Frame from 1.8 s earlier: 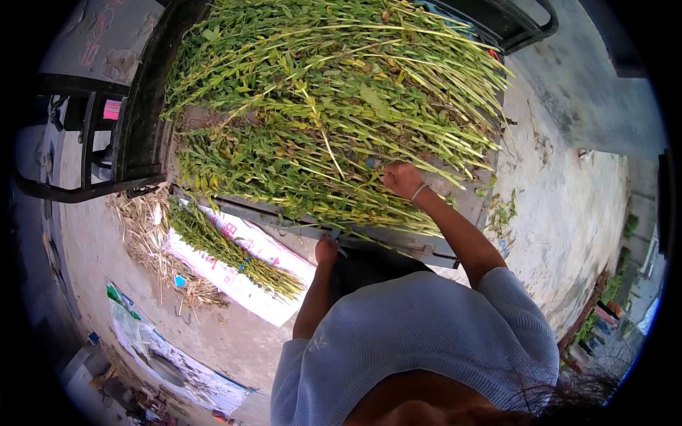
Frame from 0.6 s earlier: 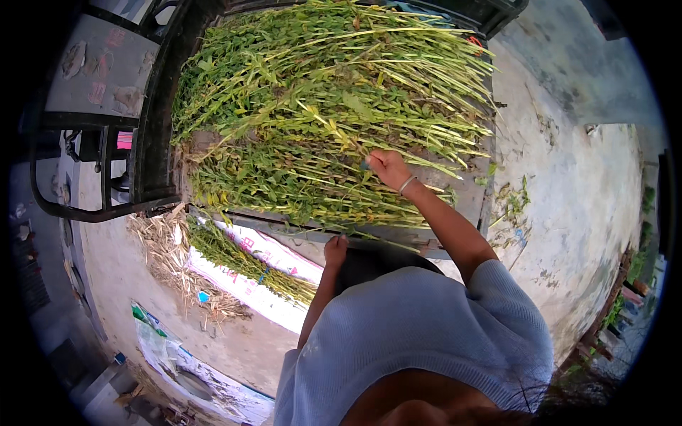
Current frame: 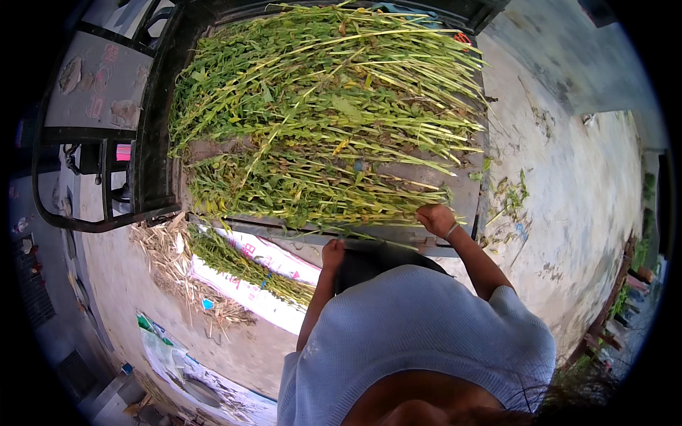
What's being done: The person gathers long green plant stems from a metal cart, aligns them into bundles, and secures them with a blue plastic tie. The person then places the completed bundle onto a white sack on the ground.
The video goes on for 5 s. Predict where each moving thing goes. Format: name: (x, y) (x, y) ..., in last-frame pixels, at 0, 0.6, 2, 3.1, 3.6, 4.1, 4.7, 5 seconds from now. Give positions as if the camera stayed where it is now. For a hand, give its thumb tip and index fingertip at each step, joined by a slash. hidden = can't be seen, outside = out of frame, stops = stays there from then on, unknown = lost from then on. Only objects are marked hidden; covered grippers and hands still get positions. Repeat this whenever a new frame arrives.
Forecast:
bundle of long green plant stems: (318, 197) (313, 198) (313, 198) (313, 198) (313, 198) (313, 198) (318, 190) (332, 194)
blue plastic tie: (359, 166) (359, 166) (356, 181) (349, 183) (352, 187) (352, 186) (347, 183) (345, 182)
left hand: (341, 240)/(340, 246) (332, 229)/(337, 235) (341, 188)/(340, 200) (345, 211)/(340, 215) (349, 196)/(349, 200) (351, 200)/(349, 205) (348, 197)/(347, 201) (337, 197)/(333, 200)
right hand: (417, 217)/(421, 216) (377, 176)/(382, 176) (360, 185)/(357, 183) (347, 184)/(348, 180) (354, 173)/(355, 177) (384, 160)/(385, 154) (419, 206)/(406, 184) (412, 207)/(402, 187)

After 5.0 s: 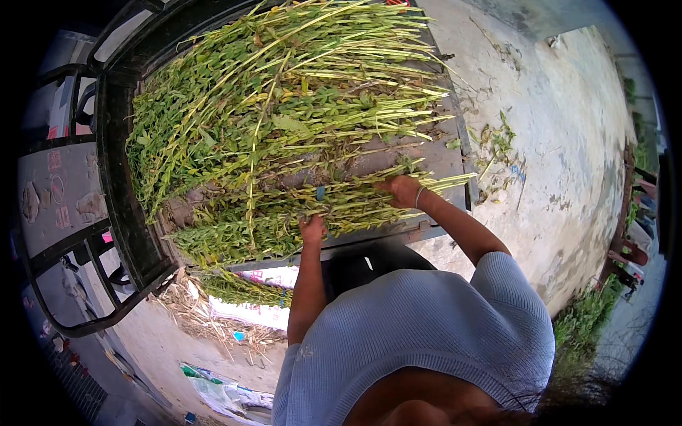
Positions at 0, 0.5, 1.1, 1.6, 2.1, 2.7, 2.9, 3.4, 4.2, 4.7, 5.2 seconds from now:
left hand: (317, 212)/(314, 216) (312, 214)/(311, 218) (317, 214)/(320, 219) (321, 211)/(326, 210) (324, 214)/(326, 213) (315, 209)/(308, 195) (315, 208)/(309, 195) (315, 211)/(310, 199) (312, 225)/(316, 219) (314, 211)/(313, 209) (285, 204)/(279, 188)
right hand: (394, 200)/(377, 183) (372, 202)/(358, 192) (360, 215)/(341, 199) (322, 211)/(325, 196) (342, 203)/(332, 196) (340, 199)/(333, 192) (331, 191)/(323, 185) (323, 175)/(329, 177) (322, 225)/(325, 222) stops

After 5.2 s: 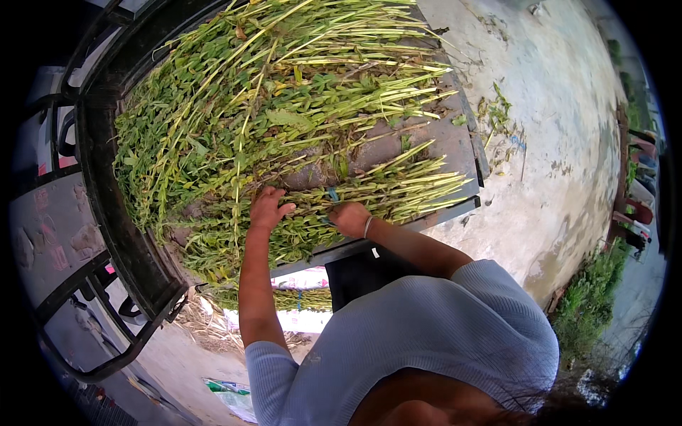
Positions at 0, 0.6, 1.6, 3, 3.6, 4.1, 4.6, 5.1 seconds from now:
blue plastic tie: (332, 197) (343, 203) (347, 193) (325, 218) (334, 227) (335, 208) (347, 214) (344, 205)
left hand: (292, 205)/(284, 189) (312, 213)/(303, 210) (351, 206)/(349, 199) (333, 223)/(336, 224) (337, 223)/(339, 226) (342, 211)/(337, 210) (344, 213)/(345, 212) (346, 216)/(342, 219)
right hand: (337, 223)/(337, 219) (341, 233)/(341, 228) (351, 227)/(353, 223) (345, 222)/(341, 218) (334, 216)/(339, 212) (332, 201)/(342, 201) (352, 221)/(351, 210) (340, 190)/(350, 186)

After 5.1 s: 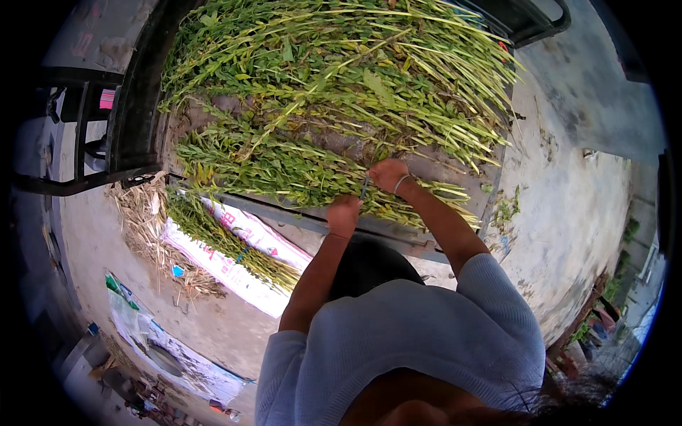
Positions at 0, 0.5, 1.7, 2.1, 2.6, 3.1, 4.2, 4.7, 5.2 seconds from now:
left hand: (359, 198)/(354, 199) (348, 190)/(355, 196) (366, 211)/(361, 210) (357, 190)/(362, 197) (363, 196)/(360, 191) (364, 195)/(359, 195) (359, 185)/(361, 181) stops
right hand: (368, 174)/(377, 177) (364, 177)/(368, 184) (359, 184)/(371, 193) (365, 171)/(376, 183) (362, 197)/(362, 195) (374, 196)/(373, 193) (368, 184)/(365, 179) stops

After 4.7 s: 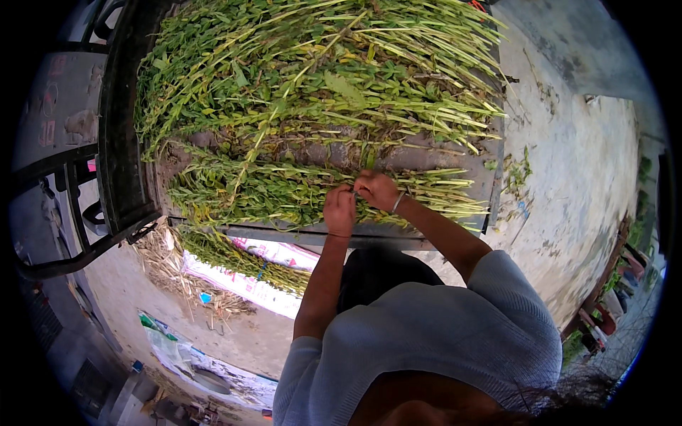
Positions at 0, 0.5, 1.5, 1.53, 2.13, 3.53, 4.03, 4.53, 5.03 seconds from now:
bundle of long green plant stems: (314, 193) (314, 193) (314, 193) (314, 193) (314, 193) (314, 228) (241, 331) (162, 338) (191, 321)
blue plastic tie: (353, 192) (354, 193) (357, 195) (356, 195) (358, 192) (423, 242) (438, 349) (259, 350) (259, 304)
left hand: (351, 193)/(349, 193) (350, 194)/(350, 193) (352, 196)/(350, 191) (352, 196)/(349, 192) (355, 205)/(351, 205) (341, 296)/(375, 234) outside/(298, 390) outside/(210, 416) (241, 373)/(221, 388)
right hand: (360, 192)/(360, 188) (358, 193)/(359, 189) (359, 192)/(356, 189) (359, 193)/(356, 189) (364, 187)/(363, 178) (427, 308)/(399, 307) (400, 419)/outside (265, 394)/(225, 388) (214, 371)/(208, 357)

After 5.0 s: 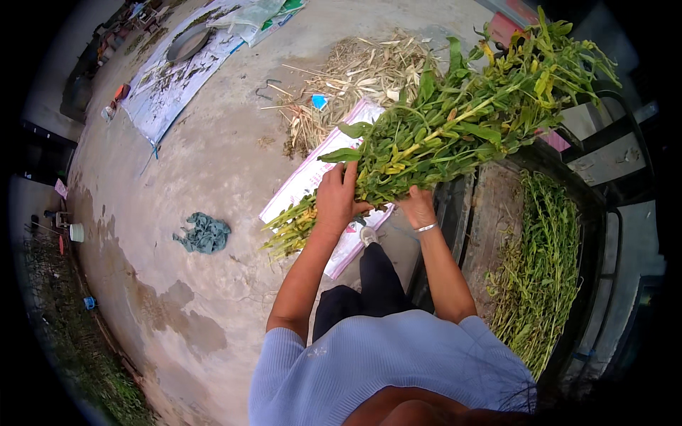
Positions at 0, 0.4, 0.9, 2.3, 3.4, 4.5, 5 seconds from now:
bundle of long green plant stems: (421, 154) (359, 165) (366, 175) stops
blue plastic tie: (406, 243) (373, 215) (348, 194) (348, 194) (348, 194) hidden hidden
left hand: (367, 209)/(352, 159) (338, 200)/(329, 169) (347, 228)/(337, 220) (271, 263)/(268, 265) (400, 294)/(400, 288) (494, 319)/(508, 320) (496, 321)/(512, 328)
right hand: (412, 187)/(404, 171) (359, 176)/(356, 176) (364, 217)/(368, 216) (390, 338)/(389, 341) (480, 357)/(481, 358) (553, 347)/(554, 350) (547, 333)/(545, 336)

